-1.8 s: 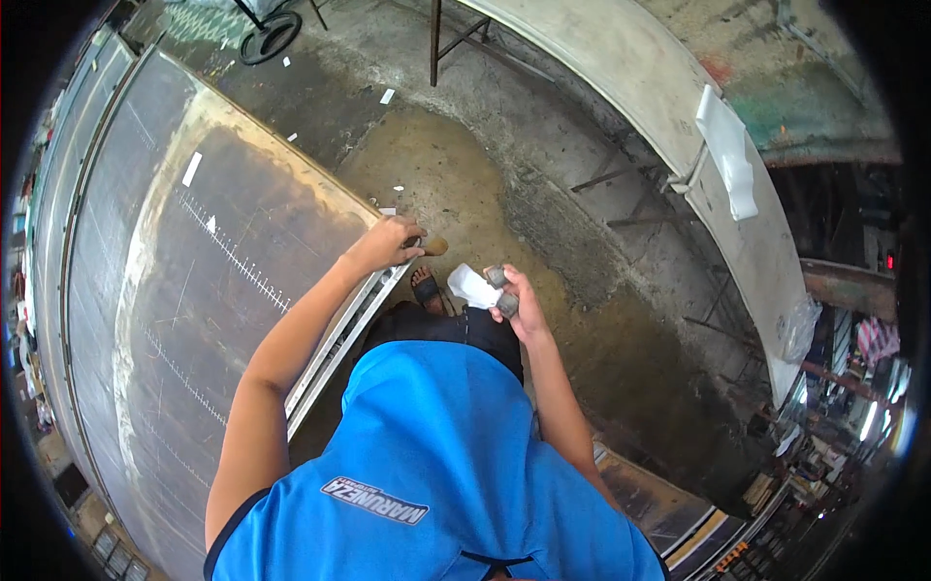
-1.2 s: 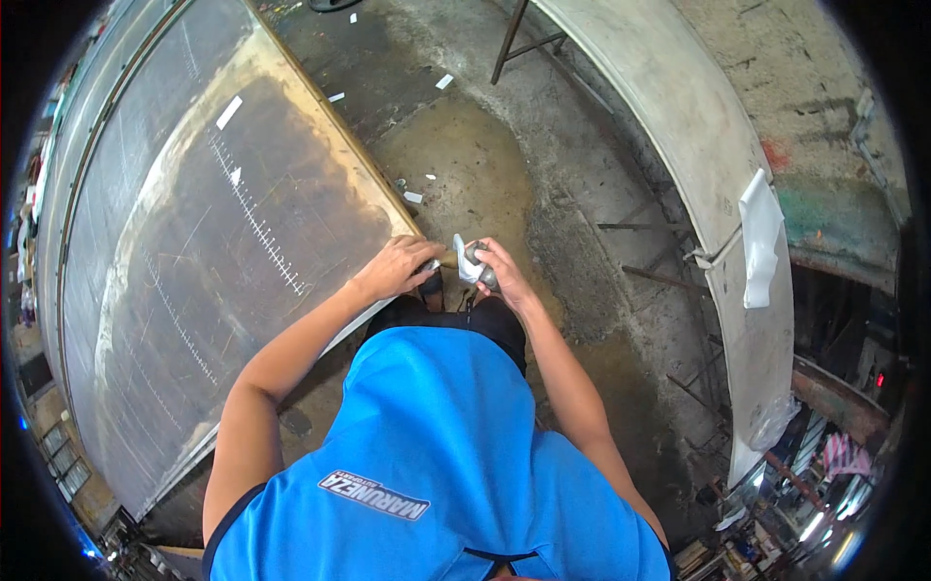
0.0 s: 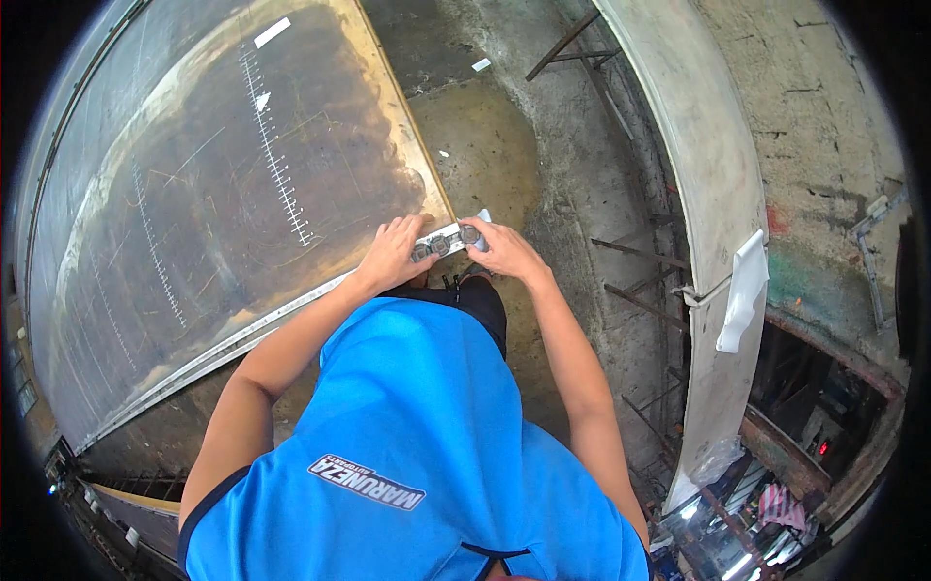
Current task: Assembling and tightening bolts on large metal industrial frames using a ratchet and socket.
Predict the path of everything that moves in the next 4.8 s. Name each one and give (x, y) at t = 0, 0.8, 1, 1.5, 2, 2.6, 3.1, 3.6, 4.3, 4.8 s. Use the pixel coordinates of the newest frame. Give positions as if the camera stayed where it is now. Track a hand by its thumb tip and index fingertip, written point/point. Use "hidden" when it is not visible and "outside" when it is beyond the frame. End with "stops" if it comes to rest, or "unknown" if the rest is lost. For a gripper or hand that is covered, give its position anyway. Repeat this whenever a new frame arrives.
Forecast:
white cloth scrap: (482, 227) (467, 215) (477, 214) (468, 210) (463, 217) stops
left hand: (431, 256)/(430, 220) (404, 247)/(400, 225) stops

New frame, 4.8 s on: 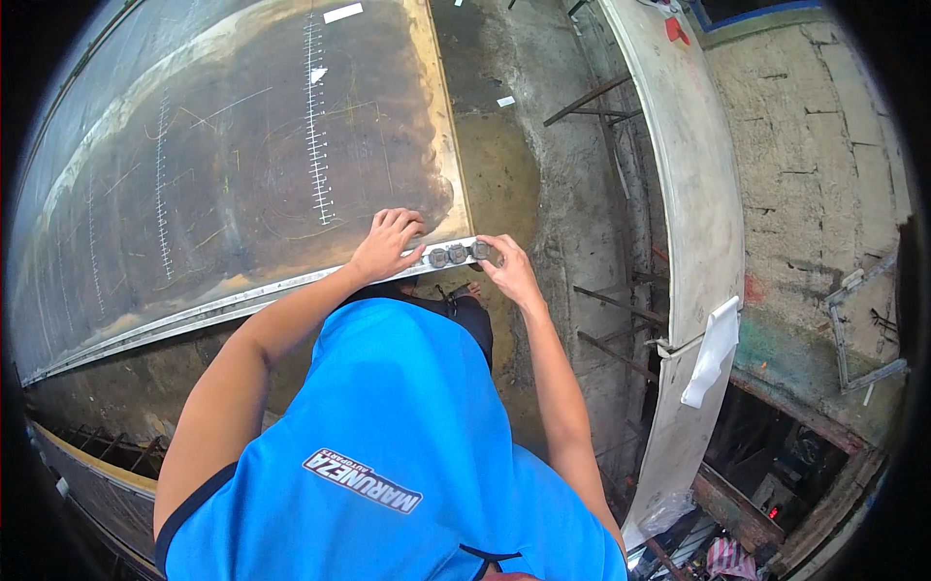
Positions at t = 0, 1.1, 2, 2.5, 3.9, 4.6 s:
metal hex-bolt stopper: (482, 250) (485, 246) (475, 249) hidden (448, 256) hidden
right hand: (482, 262)/(481, 236) (485, 239)/(487, 240) (482, 245)/(480, 234) (500, 250)/(490, 246) (480, 255)/(496, 242) (481, 259)/(488, 240)

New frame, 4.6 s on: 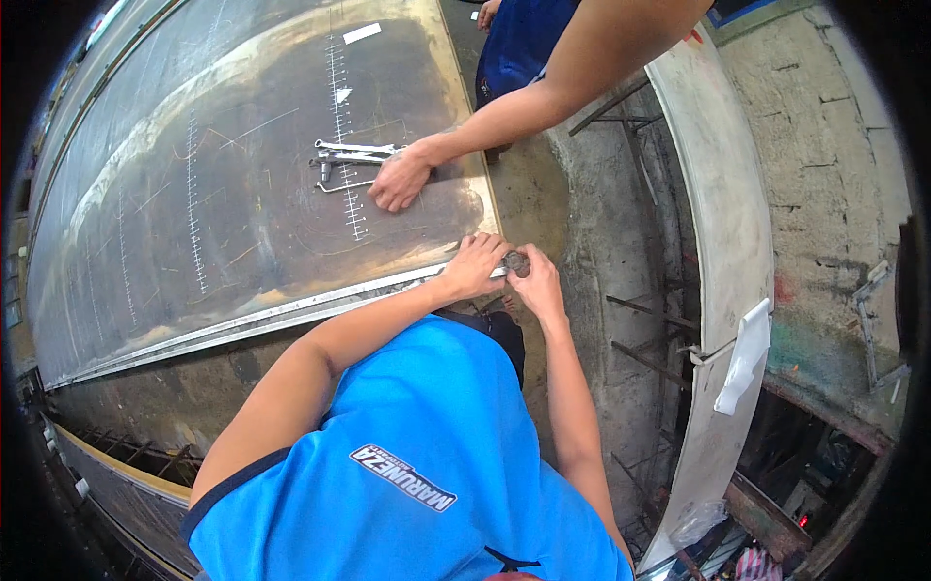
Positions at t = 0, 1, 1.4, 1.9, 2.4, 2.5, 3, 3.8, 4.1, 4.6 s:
metal hex-bolt stopper: (516, 261) (512, 261) (509, 260) stops
right hand: (512, 272)/(518, 252) (521, 262)/(524, 250) (526, 264)/(527, 250) (520, 268)/(521, 253) (509, 273)/(513, 253) (510, 274)/(514, 254) (511, 276)/(518, 251) (505, 286)/(521, 261) (507, 328)/(509, 318) (493, 344)/(493, 355)

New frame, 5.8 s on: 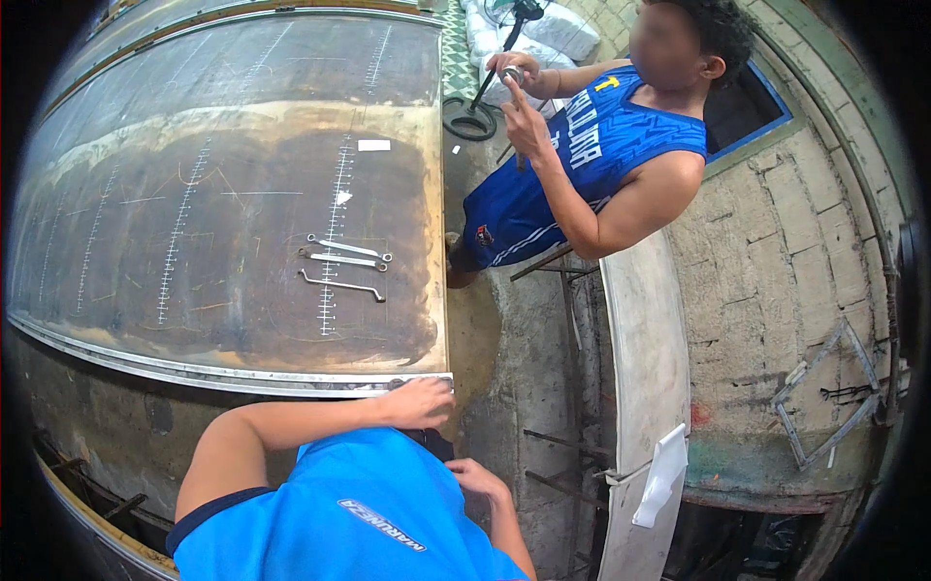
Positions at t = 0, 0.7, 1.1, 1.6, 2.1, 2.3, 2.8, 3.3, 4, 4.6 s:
left hand: (445, 420)/(451, 400) (433, 472)/(430, 472) (434, 479)/(429, 475) (432, 480)/(430, 470) (460, 519)/(459, 508) (461, 524)/(460, 516) (425, 473)/(430, 462) (358, 476)/(354, 479) (378, 529)/(374, 527) (401, 535)/(396, 530)
right hand: (442, 477)/(436, 477) (441, 526)/(434, 523) (448, 530)/(442, 527) (449, 533)/(446, 528) (456, 544)/(455, 540) (460, 551)/(460, 547) (473, 538)/(475, 534) (475, 494)/(478, 483) (441, 504)/(436, 495) (438, 508)/(437, 499)

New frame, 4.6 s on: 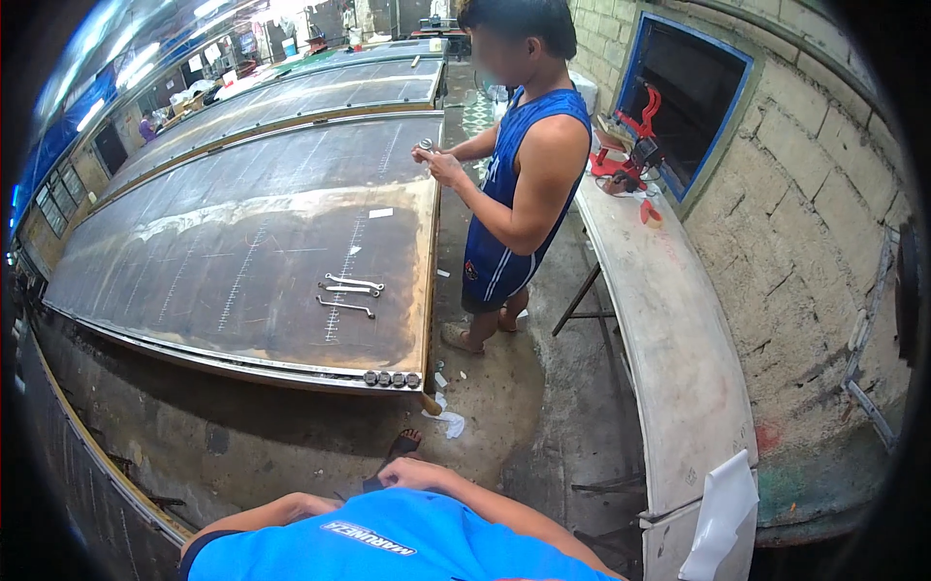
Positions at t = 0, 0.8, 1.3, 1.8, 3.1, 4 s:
left hand: (357, 523)/(362, 525) (475, 495)/(473, 492) (495, 493)/(490, 496) (488, 489)/(476, 490) (479, 490)/(477, 496) (481, 500)/(485, 499)
right hand: (387, 494)/(392, 489) (482, 504)/(481, 495) (515, 481)/(518, 479) (513, 488)/(516, 487) (485, 487)/(482, 491) (496, 495)/(493, 489)

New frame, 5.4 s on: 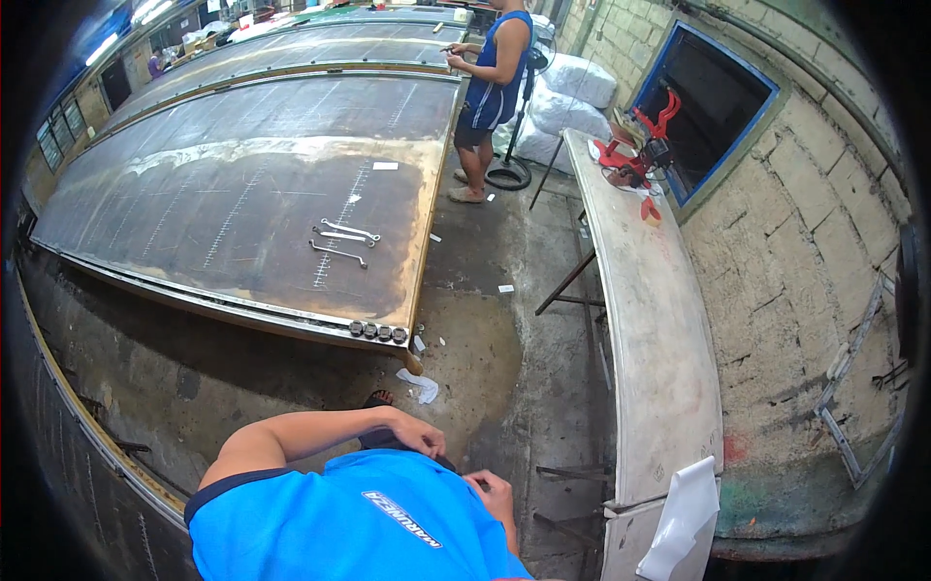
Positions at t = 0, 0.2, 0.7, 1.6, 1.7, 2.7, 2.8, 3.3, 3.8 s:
left hand: (432, 462)/(430, 461) (427, 462)/(423, 460) (392, 450)/(391, 448) (446, 431)/(443, 429) (444, 440)/(445, 440) (491, 241)/(492, 241) (490, 227)/(491, 226) (387, 176)/(375, 171) (383, 190)/(365, 188)
right hand: (468, 480)/(470, 480) (477, 491)/(479, 489) (527, 500)/(523, 501) (516, 496)/(513, 499) (524, 491)/(520, 494) (571, 325)/(569, 328) (572, 294)/(570, 297) (547, 231)/(546, 235) (522, 169)/(519, 172)

